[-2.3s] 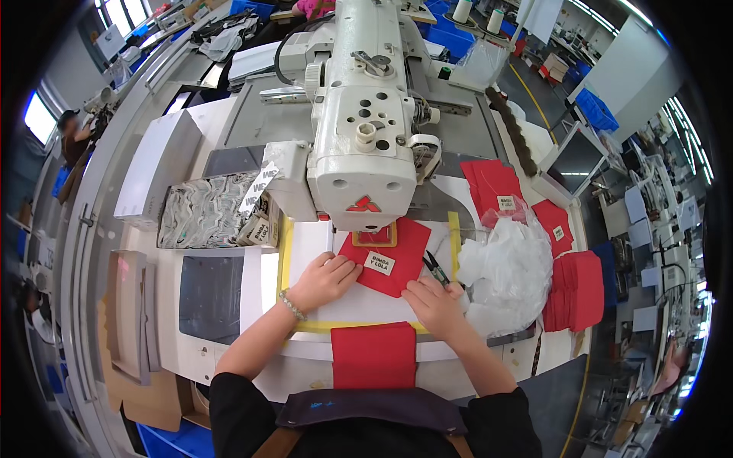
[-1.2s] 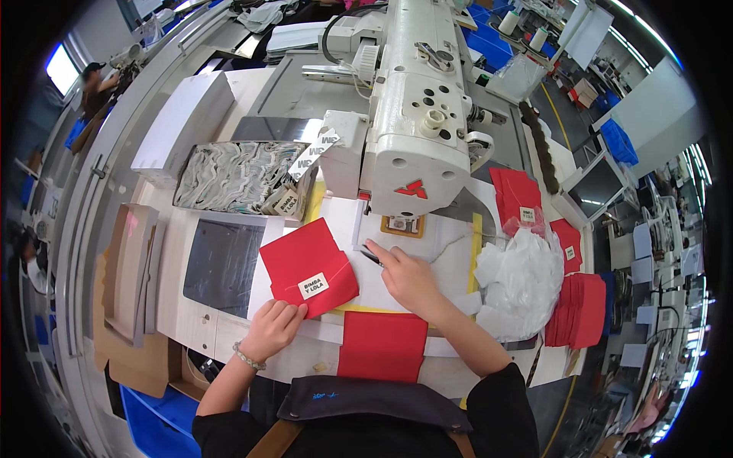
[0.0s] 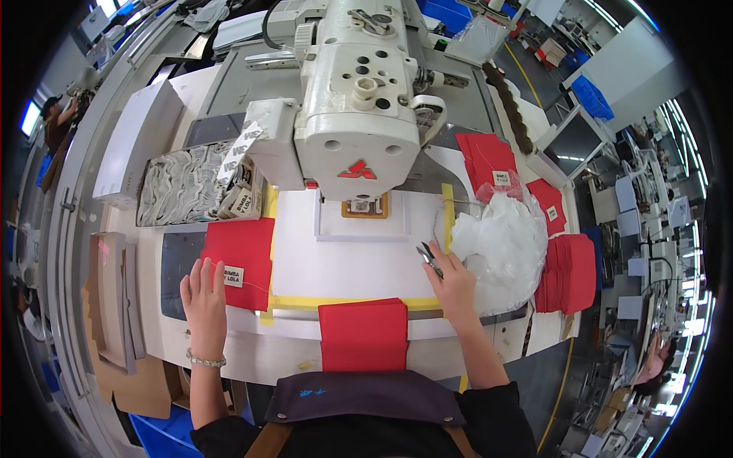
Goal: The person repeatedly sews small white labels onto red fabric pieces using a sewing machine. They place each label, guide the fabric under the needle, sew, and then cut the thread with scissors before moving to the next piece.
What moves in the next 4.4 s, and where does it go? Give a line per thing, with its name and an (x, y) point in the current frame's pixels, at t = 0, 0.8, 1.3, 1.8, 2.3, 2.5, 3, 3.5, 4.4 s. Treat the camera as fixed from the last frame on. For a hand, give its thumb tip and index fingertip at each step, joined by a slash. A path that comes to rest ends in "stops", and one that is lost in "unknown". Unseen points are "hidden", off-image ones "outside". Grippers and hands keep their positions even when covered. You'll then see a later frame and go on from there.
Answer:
small white backing sheet: hidden hidden hidden hidden (425, 260) (397, 257) (379, 264) (376, 266) (372, 233)
left hand: (215, 289)/(219, 263) (352, 279)/(369, 268) (349, 284)/(368, 269) (351, 288)/(368, 275) (393, 289)/(399, 255) (386, 267)/(388, 239) (367, 248)/(373, 238) (363, 261)/(372, 251) (348, 246)/(353, 241)
right hand: (426, 265)/(433, 243) (454, 281)/(459, 277) (453, 277)/(458, 275) (457, 276)/(458, 271) (438, 268)/(443, 260) (409, 262)/(413, 253) (400, 264)/(401, 259) (395, 264)/(397, 261) (391, 253)/(389, 234)

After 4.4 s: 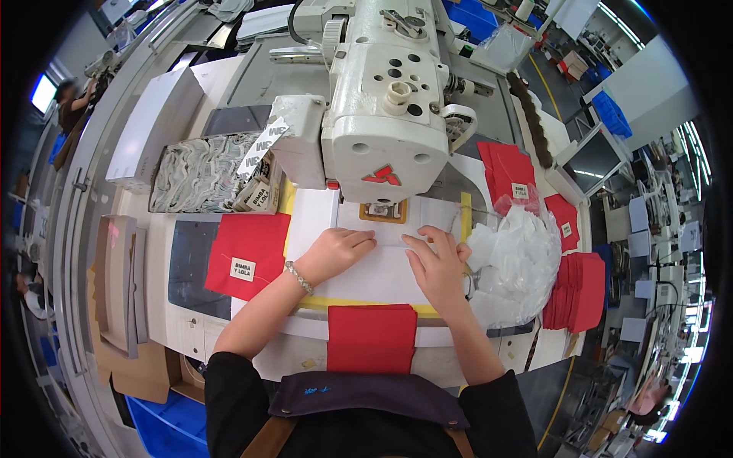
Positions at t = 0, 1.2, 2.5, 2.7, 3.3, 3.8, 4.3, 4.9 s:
small white backing sheet: (389, 237) (385, 227) (383, 211) stops
plain red fabric piece: (371, 338) (371, 338) (371, 338) (371, 338) (372, 346) (378, 346) (452, 242) (431, 230)
left hand: (363, 247)/(369, 244) (374, 257)/(378, 233) (387, 241)/(393, 217) (385, 278)/(393, 270) (401, 324)/(406, 309) (409, 327)/(411, 322) (416, 273)/(431, 254) (383, 255)/(394, 247)
right hand: (406, 259)/(406, 240) (388, 250)/(394, 226) (414, 277)/(416, 258) (427, 311)/(428, 300) (423, 331)/(421, 319) (410, 356)/(395, 343) (463, 273)/(468, 241) (441, 263)/(450, 222)

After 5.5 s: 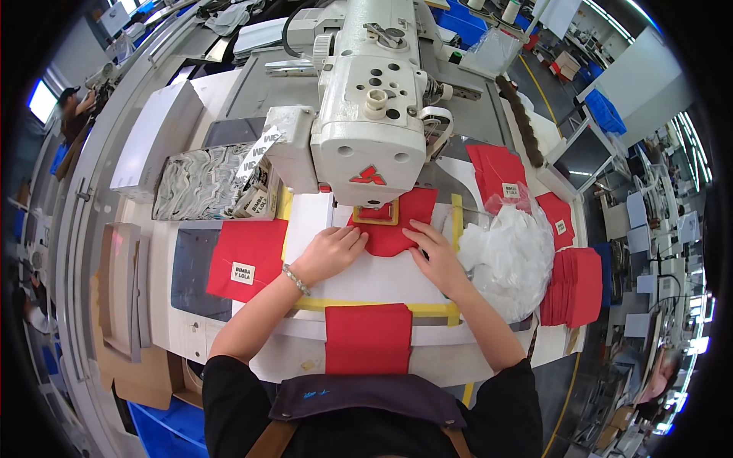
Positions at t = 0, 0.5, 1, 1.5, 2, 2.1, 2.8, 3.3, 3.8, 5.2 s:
plain red fabric piece: (393, 224) (405, 222) (405, 222) (416, 223) (426, 215) (427, 214) (408, 220) (379, 218) (374, 218) (372, 219)
left hand: (355, 249)/(360, 237) (368, 253)/(357, 215) (372, 247)/(355, 206) (346, 232)/(330, 207) (385, 252)/(391, 235) (385, 253)/(392, 240) (368, 248)/(376, 235) (341, 237)/(347, 225) (345, 245)/(335, 228) (346, 247)/(337, 227)
right hand: (414, 250)/(406, 232) (442, 241)/(429, 223) (439, 240)/(435, 220) (451, 242)/(445, 223) (453, 243)/(454, 231) (454, 245)/(455, 233) (442, 242)/(436, 226) (410, 229)/(412, 202) (410, 226)/(404, 215) (408, 232)/(405, 219)

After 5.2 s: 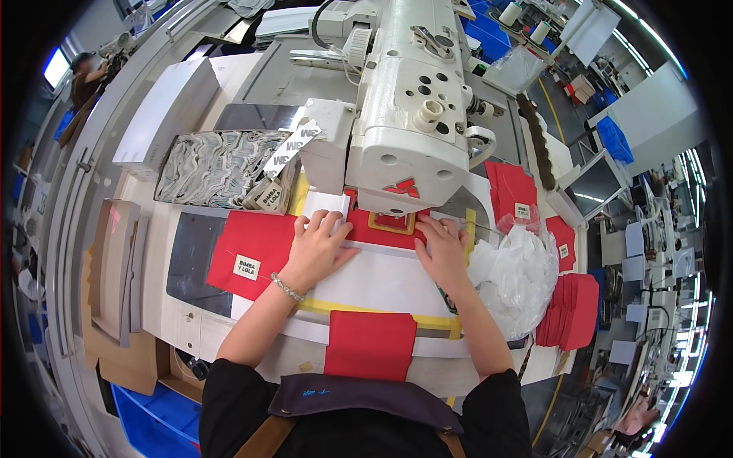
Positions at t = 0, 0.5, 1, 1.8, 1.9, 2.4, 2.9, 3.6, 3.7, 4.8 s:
left hand: (355, 250)/(349, 228) (353, 252)/(345, 236) stops
right hand: (419, 242)/(417, 228) (426, 256)/(421, 248) (427, 259)/(421, 252) (434, 260)/(426, 250) (433, 260)/(424, 251) (426, 263)/(419, 253) (426, 266)/(419, 253) (420, 256)/(420, 235) stops

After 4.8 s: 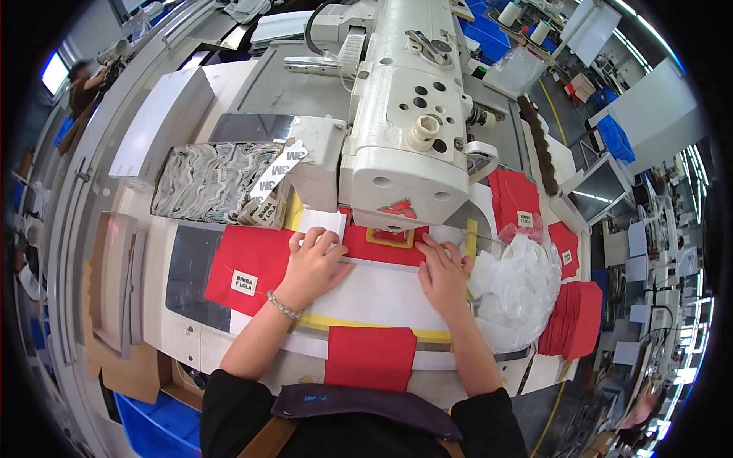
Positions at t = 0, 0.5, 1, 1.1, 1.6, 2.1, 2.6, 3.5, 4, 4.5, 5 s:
small white printed label: hidden hidden hidden hidden hidden hidden (323, 270) (395, 233) (390, 232) stops
left hand: (348, 265)/(343, 255) (349, 264)/(343, 254) (275, 220)/(269, 219) (263, 217)/(255, 216) (266, 217)/(263, 207) (261, 203)/(262, 199) (323, 275)/(330, 263) (363, 280)/(368, 248) (381, 281)/(383, 240) (378, 271)/(376, 245) (384, 280)/(382, 244)
right hand: (425, 266)/(421, 246) (426, 265)/(422, 248) (428, 265)/(423, 248) (428, 265)/(423, 247) (426, 264)/(422, 248) (424, 263)/(420, 248) (375, 300)/(376, 276) (403, 235)/(403, 226) (398, 229)/(400, 224) stops

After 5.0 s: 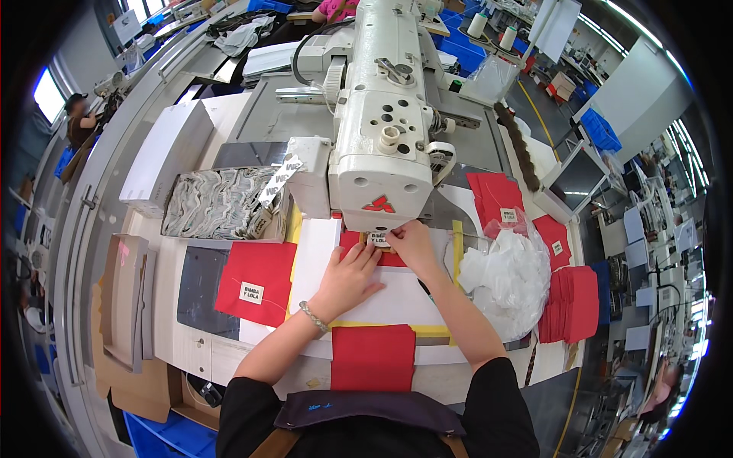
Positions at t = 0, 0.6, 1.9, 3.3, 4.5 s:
left hand: (380, 284)/(376, 251) (384, 281)/(376, 243) (368, 280)/(360, 240) (370, 269)/(355, 230) (361, 262)/(350, 227)
right hand: (387, 234)/(389, 227) (403, 241)/(400, 234) (408, 252)/(401, 243) (396, 259)/(381, 245) (392, 253)/(378, 235)

